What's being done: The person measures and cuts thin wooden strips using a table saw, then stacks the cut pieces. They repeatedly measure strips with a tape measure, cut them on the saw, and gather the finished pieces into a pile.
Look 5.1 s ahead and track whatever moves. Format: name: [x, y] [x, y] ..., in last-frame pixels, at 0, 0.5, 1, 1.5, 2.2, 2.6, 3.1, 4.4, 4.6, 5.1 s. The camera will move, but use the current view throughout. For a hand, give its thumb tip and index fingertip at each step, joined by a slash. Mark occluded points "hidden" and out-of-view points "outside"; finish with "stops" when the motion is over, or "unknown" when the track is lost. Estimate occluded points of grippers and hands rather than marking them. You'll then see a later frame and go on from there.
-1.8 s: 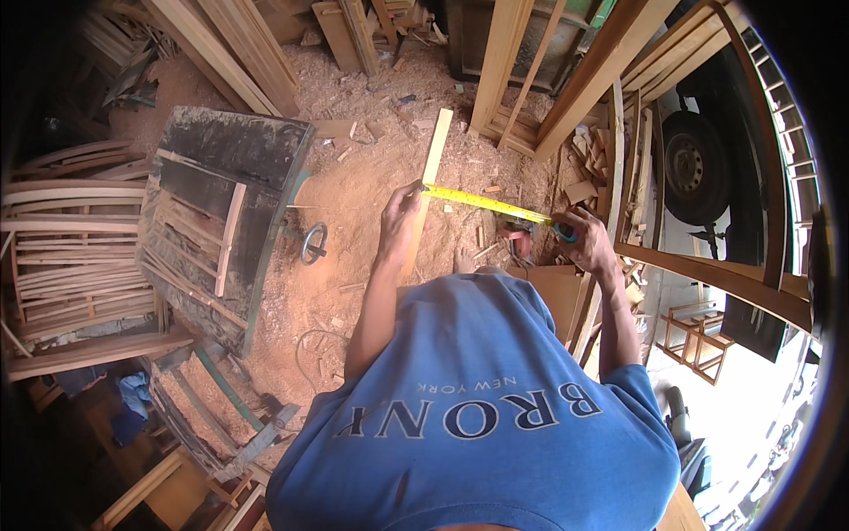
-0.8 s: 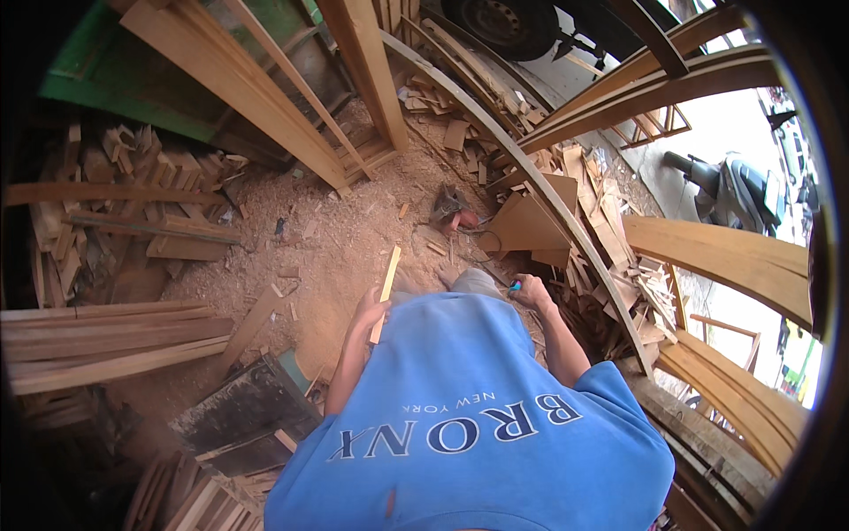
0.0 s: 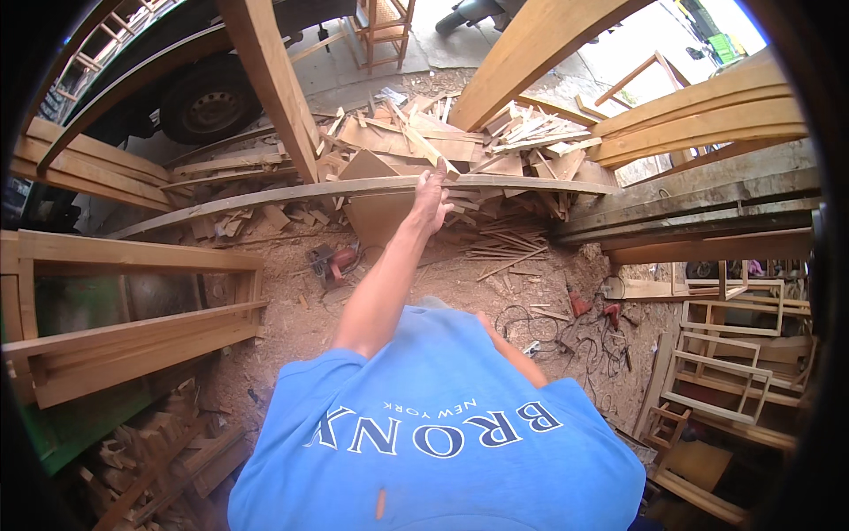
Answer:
tape measure: hidden hidden [446, 294] [369, 329] [325, 315] [290, 306] [244, 330] [204, 456] [209, 459] hidden
left hand: [444, 166]/[430, 175] [337, 366]/[332, 367] [367, 344]/[361, 338] [341, 423]/[342, 420] [346, 427]/[349, 424] [302, 409]/[307, 408] [296, 427]/[298, 428] outside outside outside
right hand: [464, 330]/[469, 327] [463, 320]/[467, 317] [439, 305]/[441, 294] [370, 338]/[366, 326] [322, 330]/[323, 315] [291, 320]/[292, 308] [245, 347]/[243, 335] [213, 463]/[214, 459] [217, 465]/[216, 461] [265, 519]/[262, 514]

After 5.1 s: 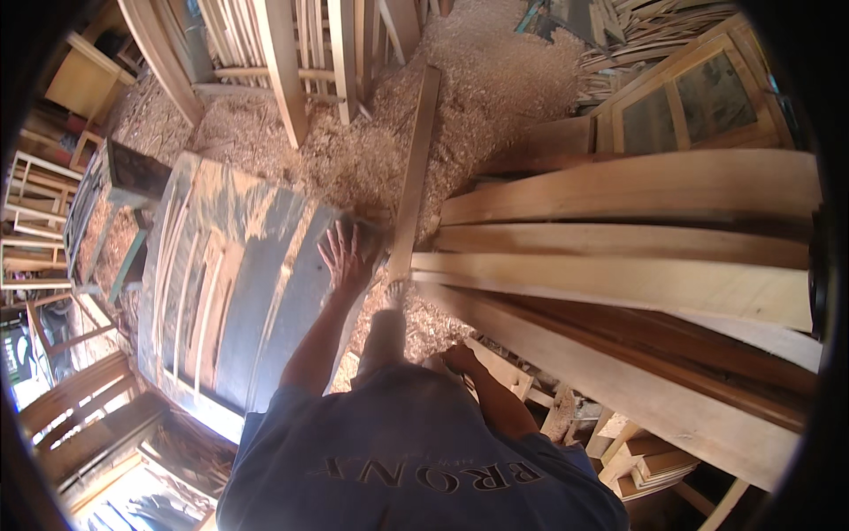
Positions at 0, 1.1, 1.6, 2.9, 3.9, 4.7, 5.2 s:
tape measure: hidden hidden hidden hidden outside [516, 19] hidden
left hand: [376, 253]/[354, 226] [375, 208]/[369, 213] [405, 39]/[407, 43] outside outside outside/[554, 0] [692, 58]/[692, 58]
right hand: [440, 358]/[446, 356] [492, 167]/[496, 171] [516, 101]/[517, 109] outside outside [521, 18]/[516, 23] [530, 53]/[526, 54]

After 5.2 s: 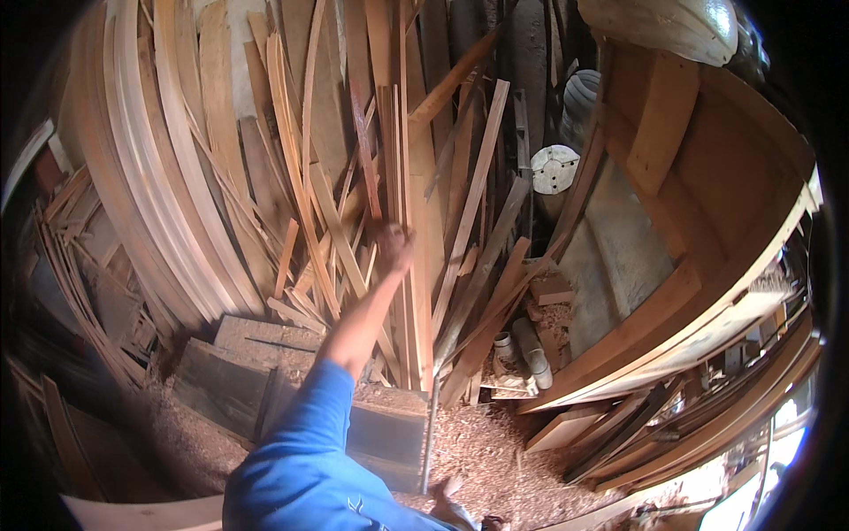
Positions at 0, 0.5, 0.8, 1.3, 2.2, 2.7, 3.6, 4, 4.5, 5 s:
tape measure: hidden hidden hidden hidden hidden [495, 505] [467, 501] [455, 499] [435, 499] hidden
long orange-brown wooden strip: [295, 166] [295, 166] [295, 166] [295, 166] [295, 166] [295, 166] [295, 166] [295, 166] [295, 166] [309, 205]
bunch of long thin wooden slats: [401, 226] [402, 228] [381, 228] [383, 233] [391, 237] [401, 242] stops
left hand: [416, 231]/[399, 224] [411, 210]/[391, 208] [396, 214]/[370, 213] [381, 226]/[370, 219] [371, 223]/[369, 211] [343, 524]/[340, 521] [307, 522]/[310, 519] [317, 500]/[316, 501] [329, 303]/[324, 299] [339, 268]/[324, 267]
right hand: [488, 502]/[484, 502] [503, 481]/[500, 482] [497, 488]/[494, 489] [490, 506]/[488, 505] [486, 505]/[483, 506] [477, 490]/[478, 493] [354, 504]/[357, 501] [439, 490]/[440, 490] [425, 489]/[424, 488] [455, 522]/[452, 524]

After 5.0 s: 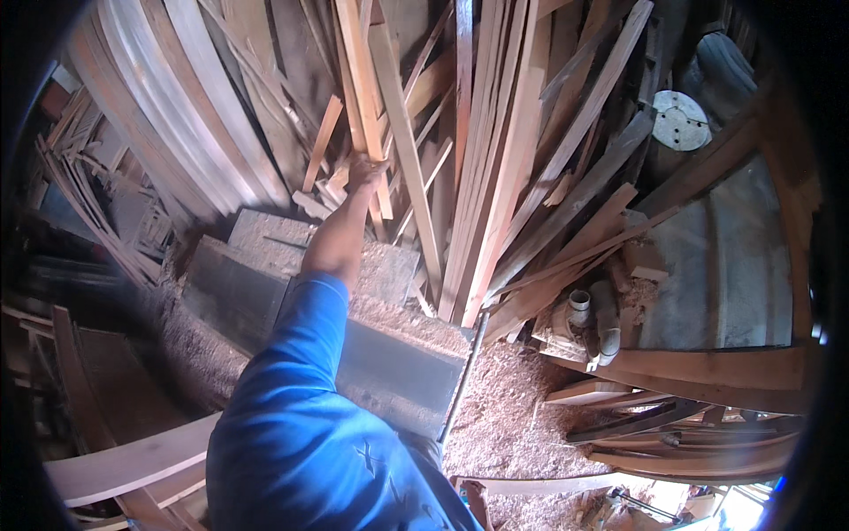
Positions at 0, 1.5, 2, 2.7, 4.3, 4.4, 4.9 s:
tape measure: hidden [318, 410] [320, 427] [324, 430] [314, 425] [327, 411] [317, 413]
long orange-brown wooden strip: [361, 80] [248, 302] [266, 289] [297, 269] [346, 228] [341, 230] [337, 75]
left hand: [390, 162]/[370, 159] [273, 363]/[279, 345] [266, 362]/[277, 342] [275, 360]/[280, 342] [276, 354]/[281, 342] [272, 356]/[279, 340] [298, 320]/[285, 285]
right hand: [464, 471]/[460, 471] [319, 413]/[307, 389] [325, 430]/[306, 405] [329, 432]/[309, 408] [318, 431]/[306, 411] [321, 421]/[319, 401] [317, 428]/[316, 414]

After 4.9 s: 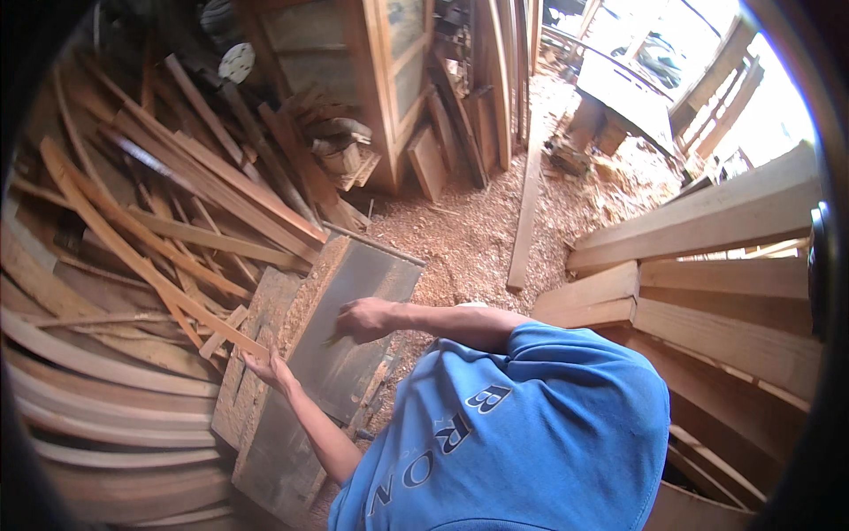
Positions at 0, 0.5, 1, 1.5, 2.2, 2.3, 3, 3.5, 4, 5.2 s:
tape measure: [341, 332] [536, 305] [544, 254] [575, 233] [607, 211] [616, 201] [672, 191] [690, 179] [697, 183] [674, 109]
long orange-brown wooden strip: [130, 255] [144, 234] [144, 234] hidden hidden hidden hidden hidden hidden hidden
left hand: [272, 344]/[245, 349] [441, 309]/[438, 303] [454, 230]/[451, 228] [444, 242]/[446, 242] [569, 139]/[568, 141] [594, 154]/[593, 158] [683, 154]/[679, 154] [687, 173]/[683, 175] [678, 146]/[676, 150] [672, 108]/[671, 112]
right hand: [358, 338]/[343, 335] [532, 304]/[533, 306] [541, 259]/[540, 258] [557, 297]/[557, 304] [605, 206]/[605, 210] [614, 196]/[616, 200] [670, 188]/[674, 191] [688, 179]/[693, 179] [697, 182]/[695, 181] [677, 107]/[673, 103]

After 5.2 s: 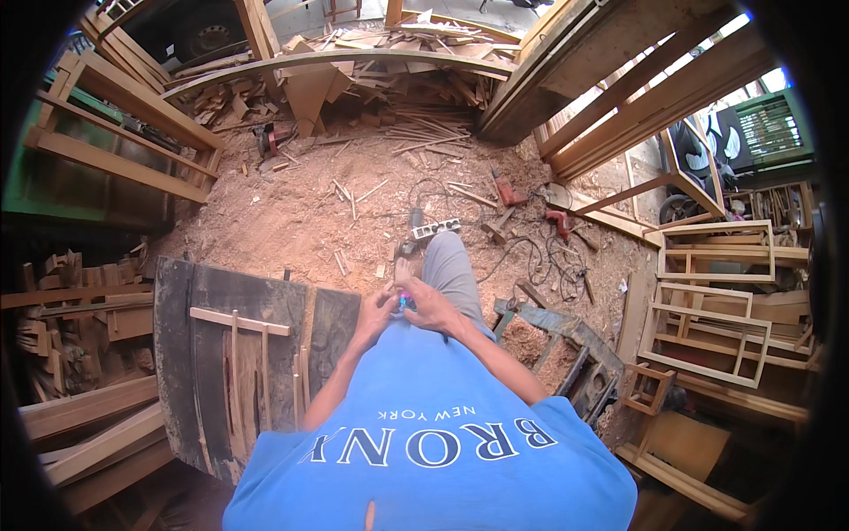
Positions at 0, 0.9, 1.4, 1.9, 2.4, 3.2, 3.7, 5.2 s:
tape measure: [403, 301] [424, 166] [430, 133] [327, 95] [273, 148] [254, 83] [251, 74] [245, 180]
short brown wooden offcut: hidden [439, 145] [419, 137] [301, 102] [263, 167] [264, 154] [265, 154] [265, 246]
left hand: [399, 297]/[400, 297] [408, 227]/[408, 233] [408, 178]/[408, 183] [309, 108]/[303, 111] [269, 154]/[273, 160] [256, 156]/[248, 161] [246, 168]/[247, 164] [262, 238]/[265, 245]
right hand: [405, 308]/[398, 283] [451, 150]/[453, 152] [422, 133]/[428, 135] [309, 98]/[306, 99] [278, 151]/[241, 165] [258, 84]/[245, 93] [251, 76]/[237, 88] [243, 190]/[241, 191]

